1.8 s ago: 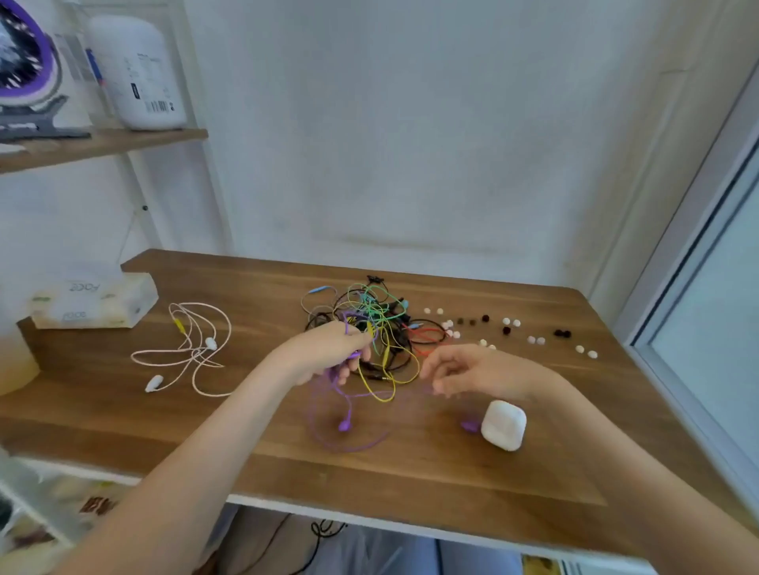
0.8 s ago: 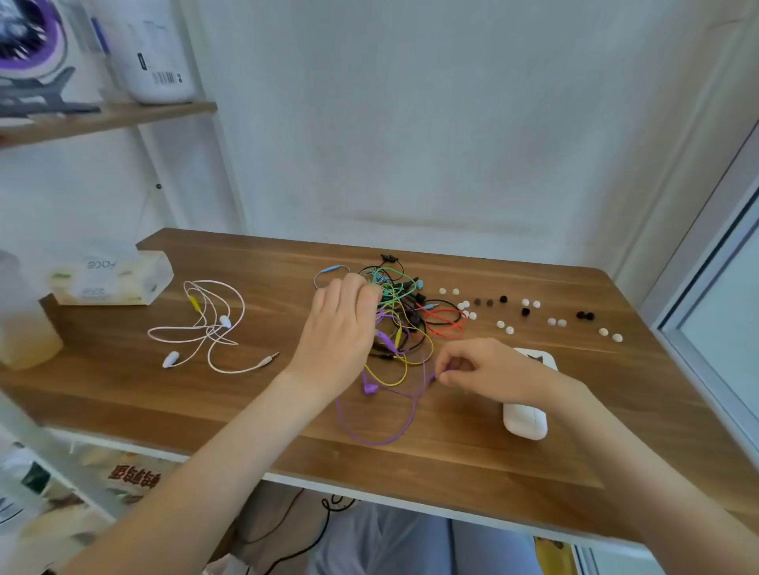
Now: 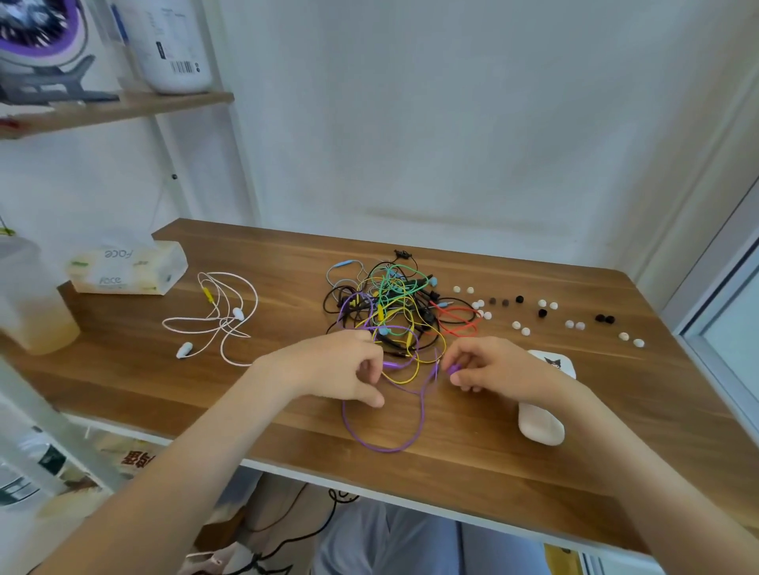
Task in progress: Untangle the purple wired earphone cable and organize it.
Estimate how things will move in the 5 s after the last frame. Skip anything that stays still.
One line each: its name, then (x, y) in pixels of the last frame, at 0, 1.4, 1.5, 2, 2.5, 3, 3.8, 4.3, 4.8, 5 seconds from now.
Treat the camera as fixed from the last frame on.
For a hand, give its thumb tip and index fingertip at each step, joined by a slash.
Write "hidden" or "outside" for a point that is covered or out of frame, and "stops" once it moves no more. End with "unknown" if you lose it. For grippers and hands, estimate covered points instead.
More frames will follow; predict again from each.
purple wired earphones: (391, 397) (440, 387) stops
white silicone ear tip: (525, 331) (525, 331) (525, 331) (524, 332) (522, 333) (484, 310) (481, 319) (480, 324) stops
left hand: (383, 396)/(375, 379) (470, 310)/(464, 301) (471, 317)/(475, 310) (465, 315)/(468, 327) (463, 323)/(471, 321) (470, 322)/(480, 322) (467, 323)/(478, 323) (469, 327)/(479, 327) stops
right hand: (452, 377)/(444, 372) (470, 348)/(464, 344) (474, 338)/(468, 334) (512, 305)/(502, 299) (523, 330)/(522, 330) (485, 315)/(482, 309) (482, 322)/(475, 325) (481, 325)/(472, 331) stops

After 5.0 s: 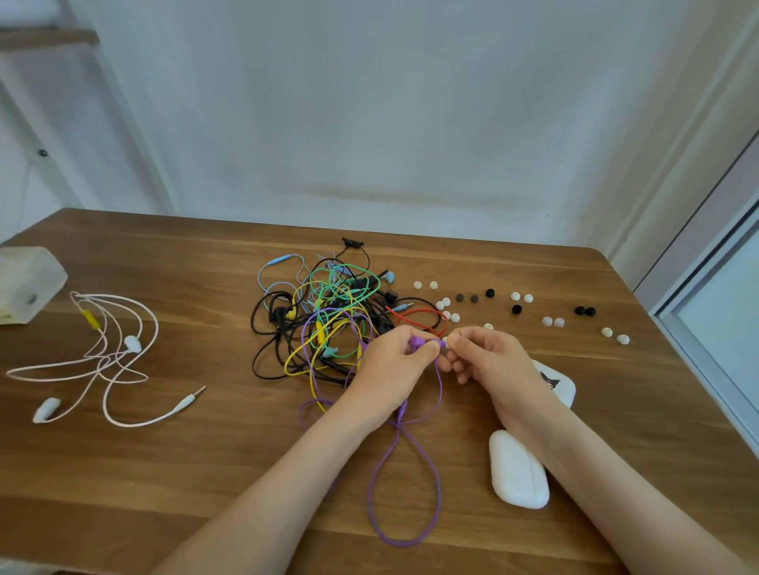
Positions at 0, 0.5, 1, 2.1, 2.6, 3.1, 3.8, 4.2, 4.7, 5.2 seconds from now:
white silicone ear tip: (446, 341) (442, 340) (443, 338) (438, 338) (449, 366) (436, 368) hidden hidden hidden hidden
white silicone ear tip: (489, 326) (489, 326) (489, 326) hidden hidden hidden (440, 339) (439, 339) (438, 343) (439, 345)
right hand: (447, 338)/(436, 348) (444, 335)/(436, 344) (447, 336)/(436, 342) (443, 333)/(436, 331) (491, 329)/(480, 316) (479, 318)/(469, 317) (441, 342)/(435, 334) (439, 342)/(435, 342) (442, 342)/(433, 351) (442, 342)/(434, 352)

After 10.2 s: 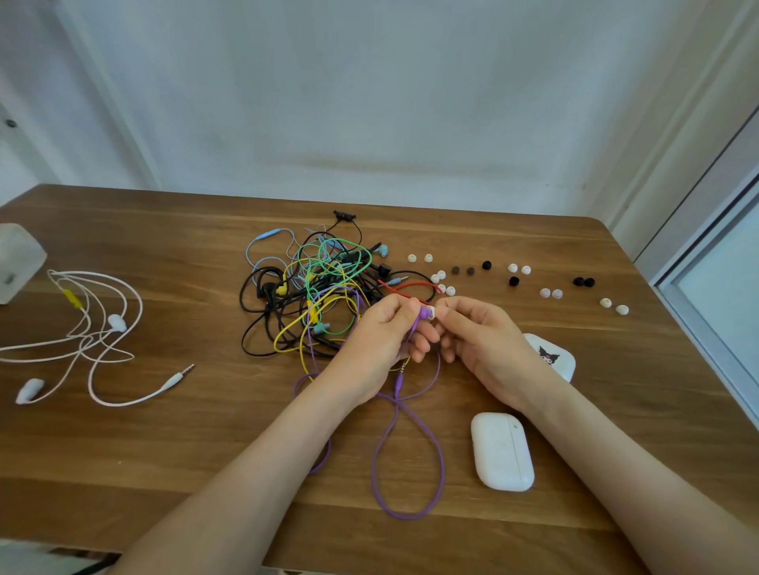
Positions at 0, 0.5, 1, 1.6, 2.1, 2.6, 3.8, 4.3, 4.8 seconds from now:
left hand: (416, 299)/(433, 315) (418, 302)/(432, 320) (422, 306)/(426, 323) (417, 307)/(421, 319) (415, 304)/(426, 317) (417, 309)/(433, 320) (425, 313)/(434, 322) stops

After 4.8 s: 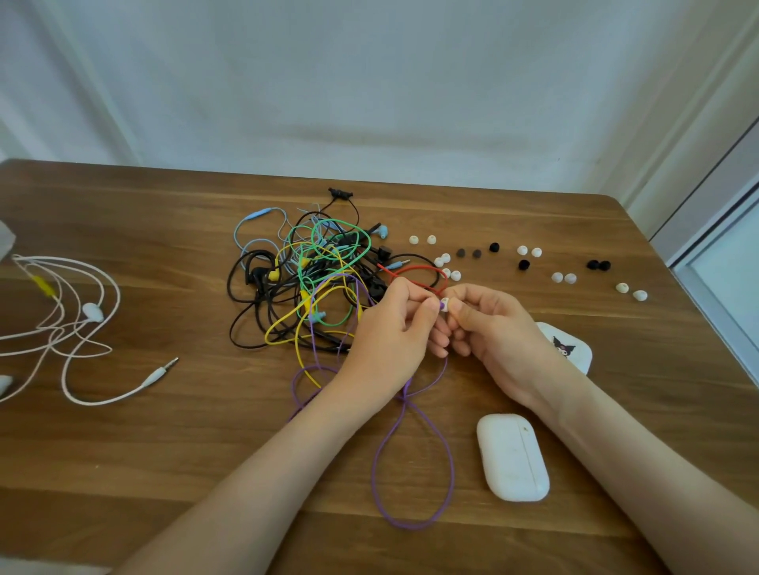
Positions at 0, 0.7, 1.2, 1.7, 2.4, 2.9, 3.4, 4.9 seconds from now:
left hand: (432, 300)/(435, 307) (430, 301)/(436, 296) (427, 300)/(437, 304) (426, 298)/(439, 306) (425, 295)/(438, 288) (426, 295)/(438, 295) (426, 298)/(437, 298) (412, 279)/(437, 285)
right hand: (444, 302)/(436, 313) (447, 298)/(441, 304) (443, 298)/(435, 303) (440, 300)/(436, 313) (441, 291)/(431, 301) (440, 290)/(435, 297) (444, 296)/(437, 299) (456, 328)/(427, 302)

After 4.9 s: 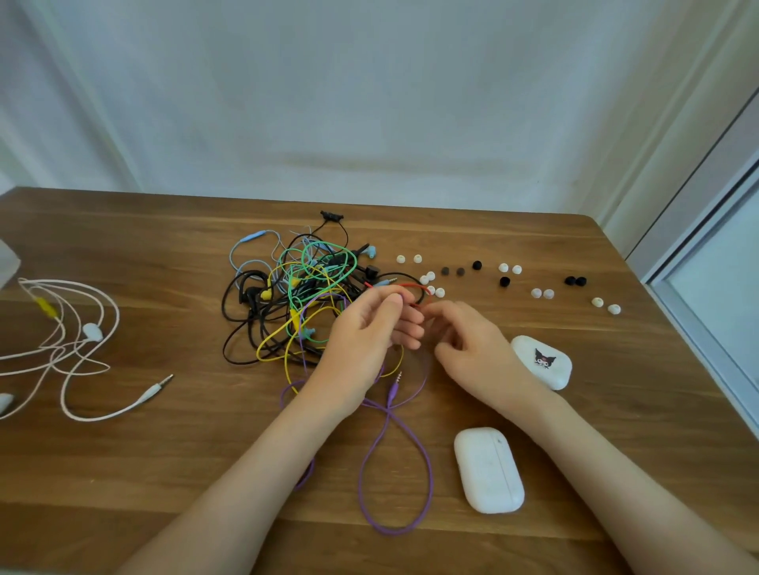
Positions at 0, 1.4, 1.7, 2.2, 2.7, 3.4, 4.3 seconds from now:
purple wired earphones: (390, 403) (372, 438) (296, 446) (250, 433) (237, 425) (309, 327) (265, 373)
white silicone ear tip: hidden (371, 370) (302, 343) hidden hidden hidden (244, 462)
left hand: (396, 297)/(418, 302) (427, 401)/(406, 363) (331, 351)/(344, 370) (251, 369)/(268, 384) (214, 324)/(235, 333) (141, 275)/(143, 260) (249, 308)/(287, 286)
right hand: (439, 343)/(411, 318) (376, 377)/(372, 363) (354, 414)/(333, 375) (309, 414)/(303, 402) (271, 376)/(253, 356) (380, 316)/(382, 324) (251, 304)/(257, 306)

